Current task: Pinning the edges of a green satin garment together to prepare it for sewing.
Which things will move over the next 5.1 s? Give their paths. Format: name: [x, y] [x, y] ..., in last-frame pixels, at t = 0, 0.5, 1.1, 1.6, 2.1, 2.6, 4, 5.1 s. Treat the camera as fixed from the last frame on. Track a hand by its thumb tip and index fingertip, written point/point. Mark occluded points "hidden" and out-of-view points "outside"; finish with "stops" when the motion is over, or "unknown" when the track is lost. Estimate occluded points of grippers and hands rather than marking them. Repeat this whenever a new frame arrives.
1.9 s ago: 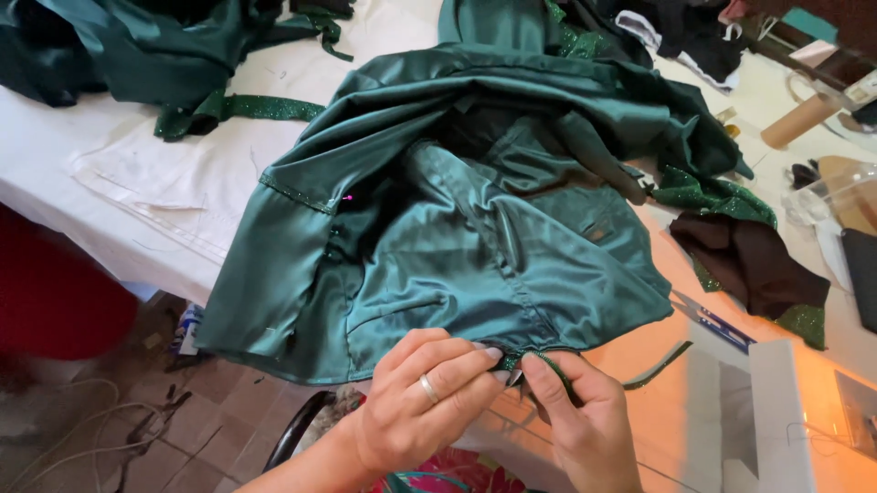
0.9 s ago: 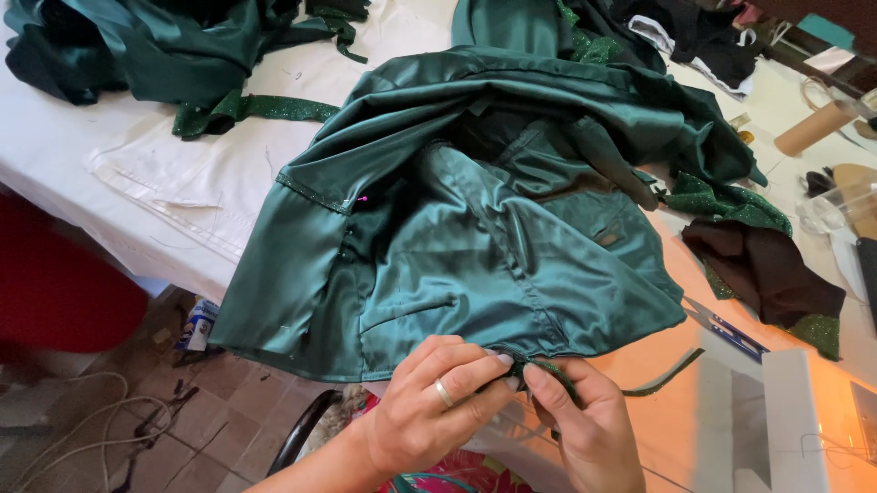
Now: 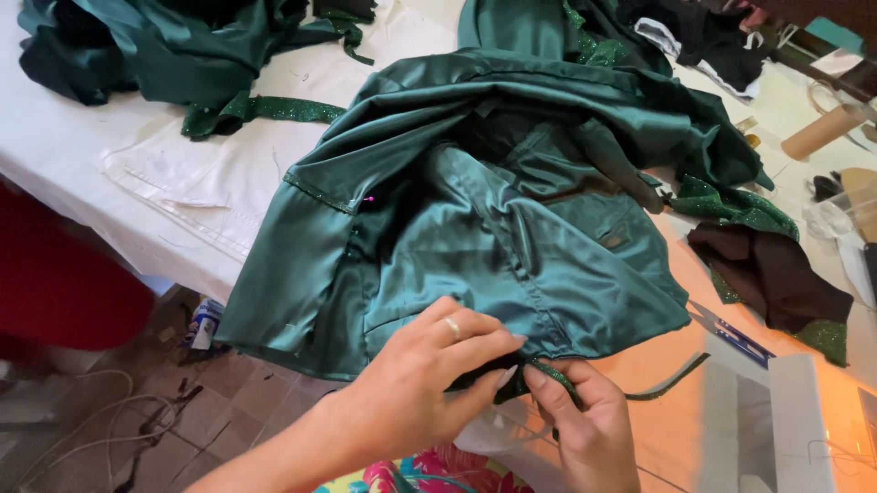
blue-handled thread snips: [733, 336] [733, 336] [733, 336] [733, 336] [733, 336] [733, 336] [733, 336] [706, 312]
left hand: [504, 372]/[518, 340] [507, 357]/[516, 350] [514, 363]/[516, 352] [507, 352]/[511, 343] [508, 361]/[515, 354] [504, 341]/[511, 347] [532, 361]/[532, 348] [540, 341]/[541, 344]
right hand: [534, 373]/[523, 371] [534, 371]/[526, 374] [529, 370]/[532, 369] [526, 374]/[527, 367] [523, 376]/[524, 367] [539, 372]/[535, 368] [567, 341]/[575, 356] [717, 331]/[728, 308]

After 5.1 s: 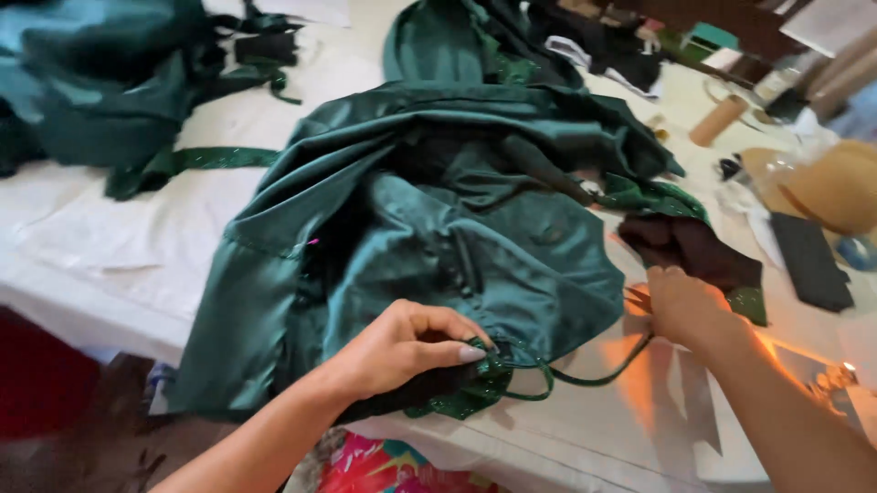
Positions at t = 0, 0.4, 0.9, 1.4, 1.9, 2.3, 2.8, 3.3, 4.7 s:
green satin garment with glittery straps: [418, 246] [407, 244] [403, 242] stops
blue-handled thread snips: [639, 299] [669, 263] [517, 324] [481, 347] [475, 350] [475, 349] [474, 348] [472, 347] [467, 345]
left hand: [477, 353]/[479, 356] [463, 359]/[472, 353] [463, 367]/[469, 362] [459, 371]/[468, 359] [455, 367]/[467, 358] stops
right hand: [652, 314]/[658, 291] [688, 256]/[689, 276] [543, 322]/[528, 317] [496, 363]/[510, 330] [491, 361]/[507, 333] [493, 365]/[506, 332] [493, 360]/[507, 332] [489, 358]/[507, 329] [486, 353]/[504, 332]

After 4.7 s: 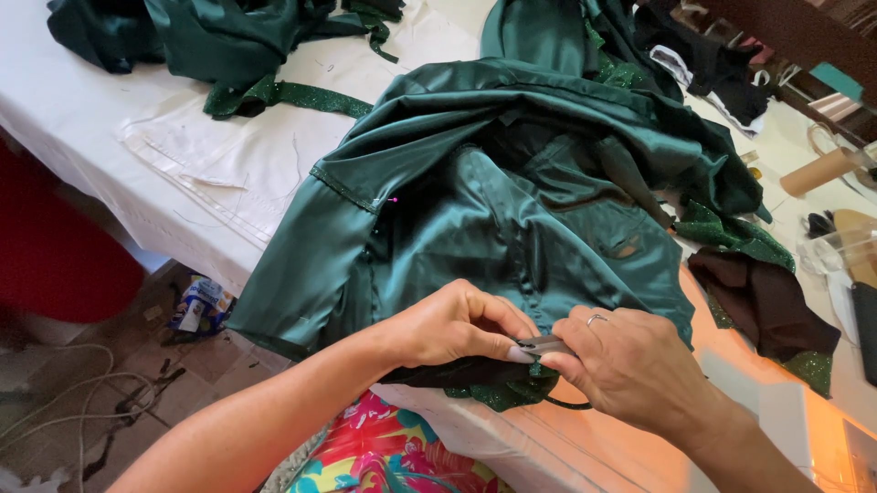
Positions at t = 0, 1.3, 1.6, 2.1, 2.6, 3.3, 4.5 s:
green satin garment with glittery straps: [489, 226] [493, 229] [493, 231] [494, 230] [494, 230] [496, 232] [524, 239]
blue-handled thread snips: [547, 345] [567, 357] [559, 356] [552, 354] [552, 354] [727, 300] [722, 393]
left hand: [520, 358]/[531, 353] [525, 367]/[535, 360] [524, 368]/[533, 362] [524, 365]/[534, 361] [525, 366]/[535, 362] [527, 370]/[536, 364] [567, 427]/[551, 433]
right hand: [550, 356]/[568, 340] [568, 378]/[593, 351] [562, 372]/[578, 343] [556, 368]/[582, 353] [558, 367]/[577, 349] [720, 295]/[740, 322] [573, 412]/[592, 399]

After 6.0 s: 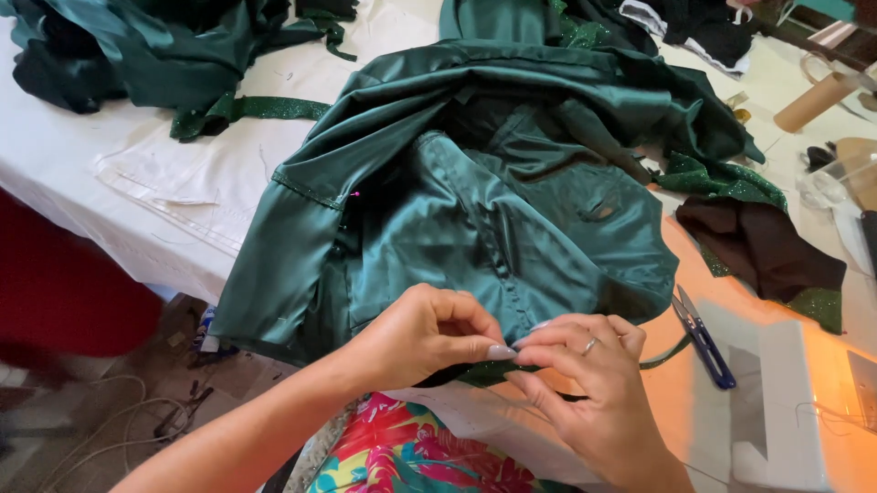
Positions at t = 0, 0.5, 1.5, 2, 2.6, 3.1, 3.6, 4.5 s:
left hand: [506, 350]/[497, 352] [470, 386]/[471, 383] [508, 396]/[502, 393] [506, 386]/[505, 384] [499, 359]/[505, 370] [502, 377]/[499, 388] [499, 380]/[492, 389] [510, 372]/[482, 388]
right hand: [510, 376]/[517, 360] [521, 379]/[518, 382] [525, 382]/[522, 379] [526, 381]/[524, 379] [512, 388]/[526, 380] [515, 451]/[553, 445] [522, 398]/[511, 427] [516, 408]/[499, 428]

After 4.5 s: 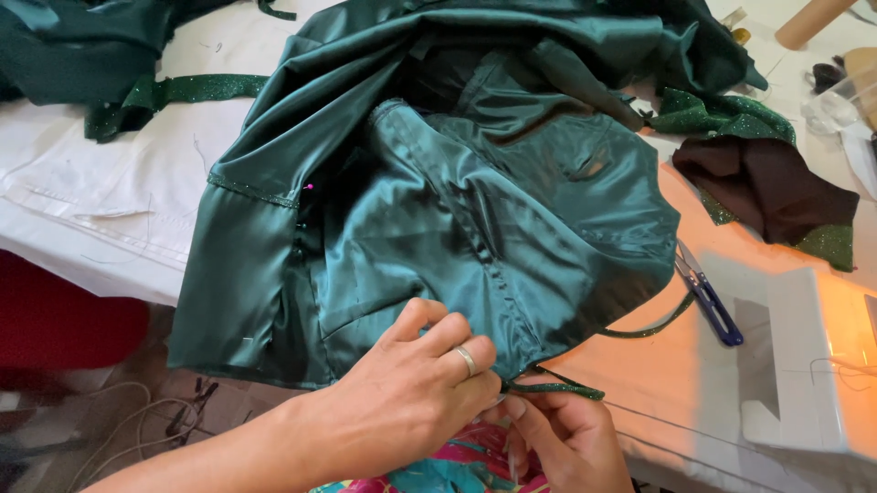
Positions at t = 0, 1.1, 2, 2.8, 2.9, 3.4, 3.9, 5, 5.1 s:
left hand: [495, 379]/[467, 397] [452, 435]/[494, 403] [471, 419]/[480, 428] [487, 417]/[494, 406] [483, 417]/[494, 407] [489, 412]/[493, 405] [492, 409]/[492, 398] [502, 418]/[501, 403] [502, 416]/[503, 405]
right hand: [512, 398]/[495, 419] [513, 409]/[500, 412] [511, 406]/[507, 420] [518, 399]/[512, 420] [521, 395]/[524, 444] [513, 382]/[537, 419] [510, 376]/[518, 435] [508, 388]/[527, 427] [506, 390]/[518, 422]

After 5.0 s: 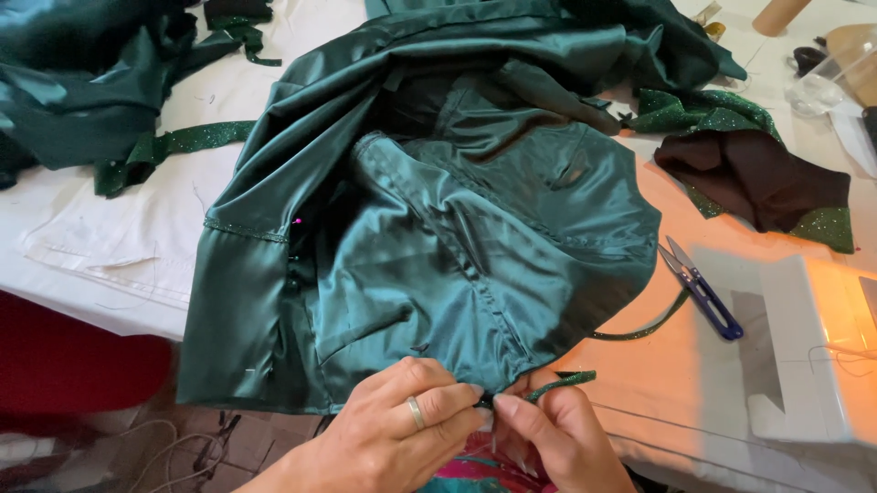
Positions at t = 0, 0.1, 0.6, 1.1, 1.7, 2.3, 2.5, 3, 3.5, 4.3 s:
left hand: [477, 426]/[477, 412] [477, 424]/[478, 413] [469, 427]/[462, 430] [468, 416]/[471, 415] [481, 414]/[484, 403] [467, 391]/[479, 398] [471, 389]/[474, 397] [475, 397]/[476, 395] [467, 392]/[471, 392] [465, 396]/[468, 390]
right hand: [500, 396]/[521, 434] [498, 399]/[511, 430] [495, 397]/[510, 440] [497, 398]/[510, 442] [498, 386]/[503, 436] [496, 392]/[497, 425] [495, 396]/[494, 426] stops

